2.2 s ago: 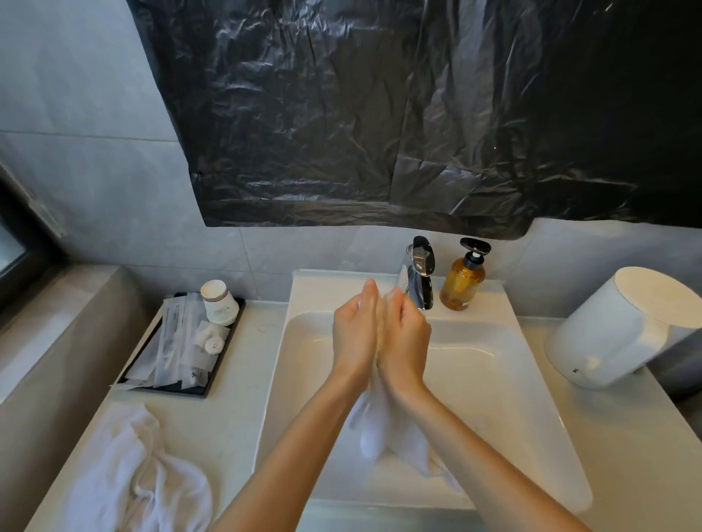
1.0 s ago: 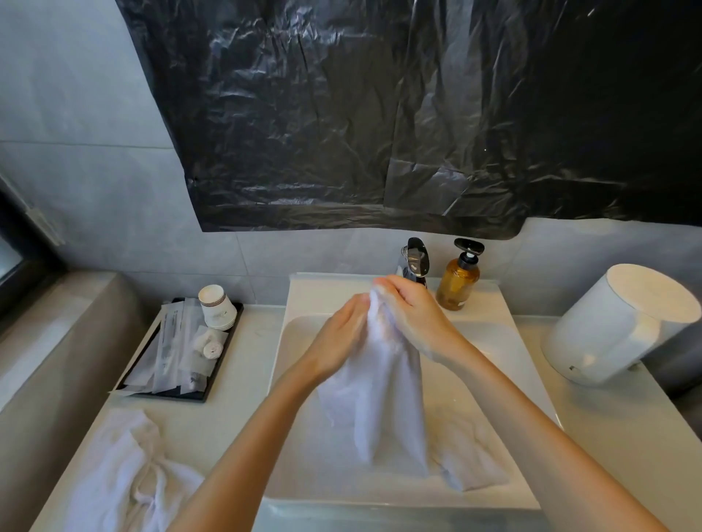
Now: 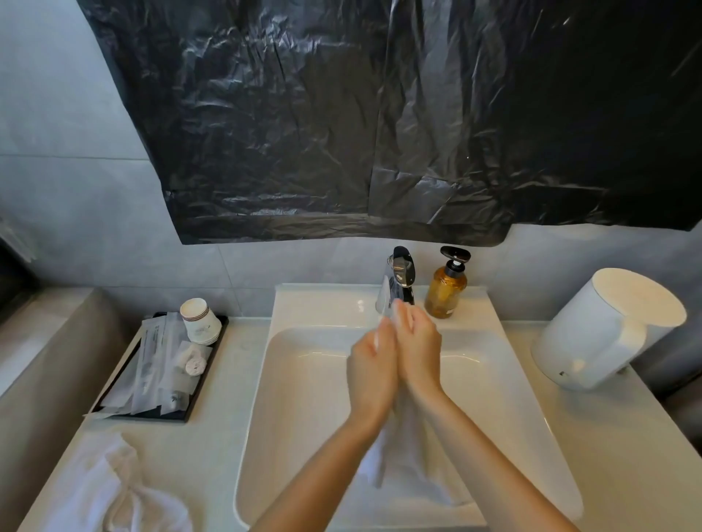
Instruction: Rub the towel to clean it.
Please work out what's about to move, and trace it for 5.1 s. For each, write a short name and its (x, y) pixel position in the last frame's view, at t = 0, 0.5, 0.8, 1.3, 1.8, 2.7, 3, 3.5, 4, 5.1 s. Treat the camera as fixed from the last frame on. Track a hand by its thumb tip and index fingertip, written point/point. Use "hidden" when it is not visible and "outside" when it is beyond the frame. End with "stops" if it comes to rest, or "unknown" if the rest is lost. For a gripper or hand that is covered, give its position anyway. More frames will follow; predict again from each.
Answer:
white towel: (401, 430) (381, 427) (392, 424) (374, 425) (386, 423) (389, 422) (381, 428) (368, 434) (377, 429) (380, 430)
left hand: (383, 318)/(406, 350) (362, 311)/(377, 325) (362, 311)/(385, 328) (351, 316)/(363, 327) (358, 305)/(379, 322) (366, 318)/(386, 338) (358, 321)/(375, 340) (351, 312)/(366, 331) (357, 319)/(376, 338) (355, 312)/(379, 338)
right hand: (397, 302)/(387, 321) (376, 307)/(361, 335) (389, 294)/(373, 330) (363, 309)/(354, 338) (397, 285)/(373, 313) (384, 299)/(373, 322) (369, 303)/(363, 330) (373, 311)/(355, 333) (369, 305)/(362, 333) (372, 302)/(366, 324)

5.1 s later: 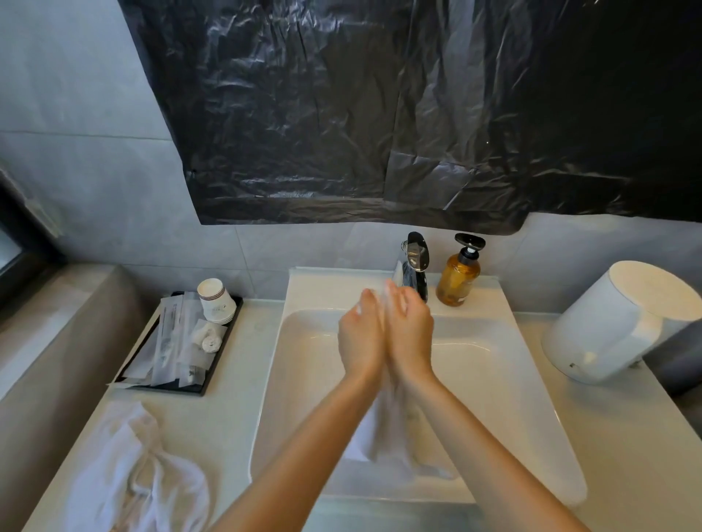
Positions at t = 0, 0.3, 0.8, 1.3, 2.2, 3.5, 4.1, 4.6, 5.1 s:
white towel: (391, 406) (388, 400) (395, 399) (387, 389) (392, 401) (409, 398) (399, 398) (373, 402) (365, 360)
left hand: (370, 293)/(392, 318) (371, 288)/(390, 307) (377, 289)/(398, 308) (366, 266)/(383, 283) (367, 285)/(387, 304) (378, 279)/(402, 292) (374, 291)/(396, 307) (352, 279)/(366, 294) (334, 250)/(338, 280)
right hand: (386, 284)/(380, 305) (389, 280)/(377, 305) (402, 270)/(386, 287) (378, 277)/(362, 294) (383, 278)/(376, 302) (403, 252)/(390, 272) (393, 266)/(383, 291) (359, 278)/(347, 306) (393, 288)/(396, 318)

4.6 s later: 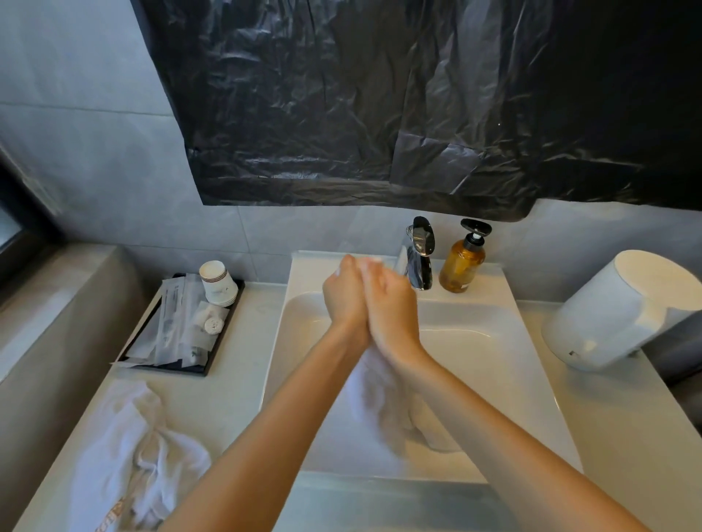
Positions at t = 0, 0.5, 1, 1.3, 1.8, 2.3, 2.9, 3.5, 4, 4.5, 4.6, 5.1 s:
white towel: (377, 384) (369, 343) (377, 383) (375, 378) (388, 352) (377, 330) (397, 368) (375, 375) (402, 377) (374, 377) (393, 376) (373, 376)
left hand: (358, 262)/(372, 277) (340, 232)/(344, 262) (353, 258)/(372, 288) (355, 260)/(375, 285) (378, 260)/(386, 284) (318, 213)/(322, 244) (382, 273)/(391, 294) (362, 266)/(369, 284) (390, 276)/(403, 301) (358, 261)/(371, 283) (374, 264)/(392, 288) (358, 257)/(373, 282)
right hand: (365, 261)/(352, 289) (399, 271)/(401, 302) (368, 271)/(360, 295) (367, 258)/(352, 280) (377, 237)/(389, 266) (431, 276)/(440, 301) (402, 274)/(403, 303) (385, 280)/(373, 308) (411, 258)/(401, 278) (377, 272)/(368, 306) (405, 251)/(393, 279) (375, 270)/(362, 298)

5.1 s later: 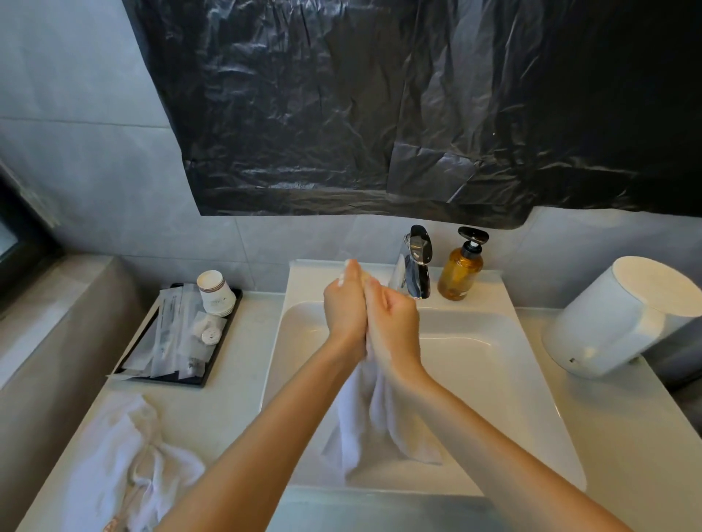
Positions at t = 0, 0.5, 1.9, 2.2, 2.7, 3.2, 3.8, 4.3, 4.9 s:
white towel: (371, 388) (387, 388) (389, 381) (391, 380) (375, 391) (391, 387) (393, 386) (388, 381) (377, 381)
left hand: (355, 267)/(370, 292) (374, 275)/(390, 304) (370, 275)/(391, 295) (377, 275)/(395, 296) (351, 270)/(370, 294) (381, 270)/(401, 297) (376, 269)/(398, 296) (371, 276)/(392, 298) (355, 269)/(370, 292)
right hand: (372, 280)/(360, 309) (406, 269)/(390, 286) (388, 259)/(383, 288) (396, 259)/(388, 284) (362, 286)/(353, 318) (409, 263)/(393, 292) (410, 257)/(396, 287) (391, 269)/(381, 296) (374, 280)/(370, 309)

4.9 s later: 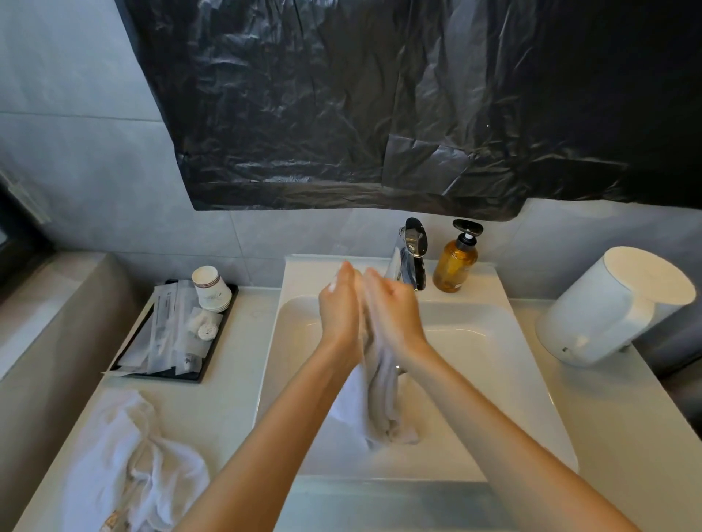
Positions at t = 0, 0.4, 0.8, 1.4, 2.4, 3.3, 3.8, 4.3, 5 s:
white towel: (374, 371) (360, 354) (355, 341) (379, 376) (385, 373) (386, 377) (389, 372) (390, 373) (366, 358)
left hand: (351, 260)/(366, 283) (291, 240)/(295, 269) (299, 259)/(312, 285) (357, 287)/(380, 301) (357, 289)/(380, 308) (355, 275)/(369, 289) (348, 259)/(368, 272) (369, 257)/(381, 278) (344, 242)/(381, 291)
right hand: (370, 272)/(367, 300) (385, 324)/(391, 312) (379, 277)/(390, 307) (375, 265)/(364, 291) (373, 261)/(366, 290) (363, 262)/(361, 299) (370, 252)/(363, 285) (383, 250)/(372, 274) (350, 281)/(348, 287)

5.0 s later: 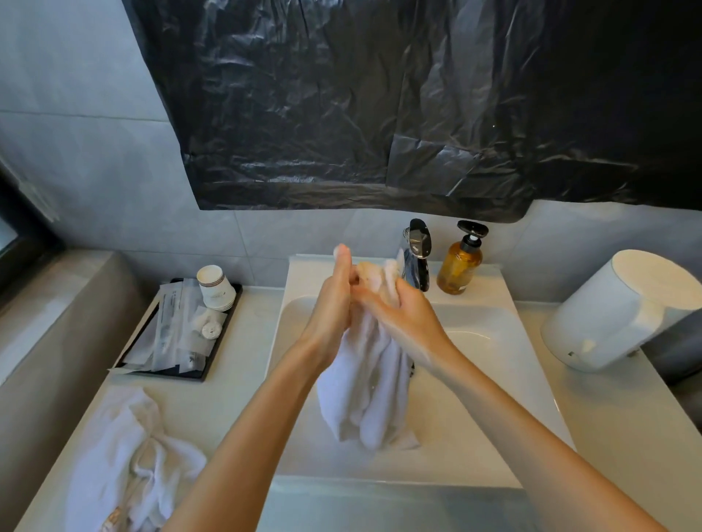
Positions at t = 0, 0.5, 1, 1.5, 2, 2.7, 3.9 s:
white towel: (367, 360) (379, 353) (394, 307) (367, 337) (379, 368) (390, 370) (358, 382)
left hand: (346, 243)/(383, 293) (394, 321)/(384, 270) (343, 296)/(347, 299) (334, 273)/(346, 279) (363, 282)/(379, 300) (369, 273)/(386, 293) (344, 281)/(361, 300)
right hand: (352, 282)/(350, 288) (374, 279)/(376, 295) (430, 233)/(425, 254) (383, 284)/(408, 318) (376, 263)/(372, 297) (400, 255)/(391, 283) (362, 286)/(353, 308)

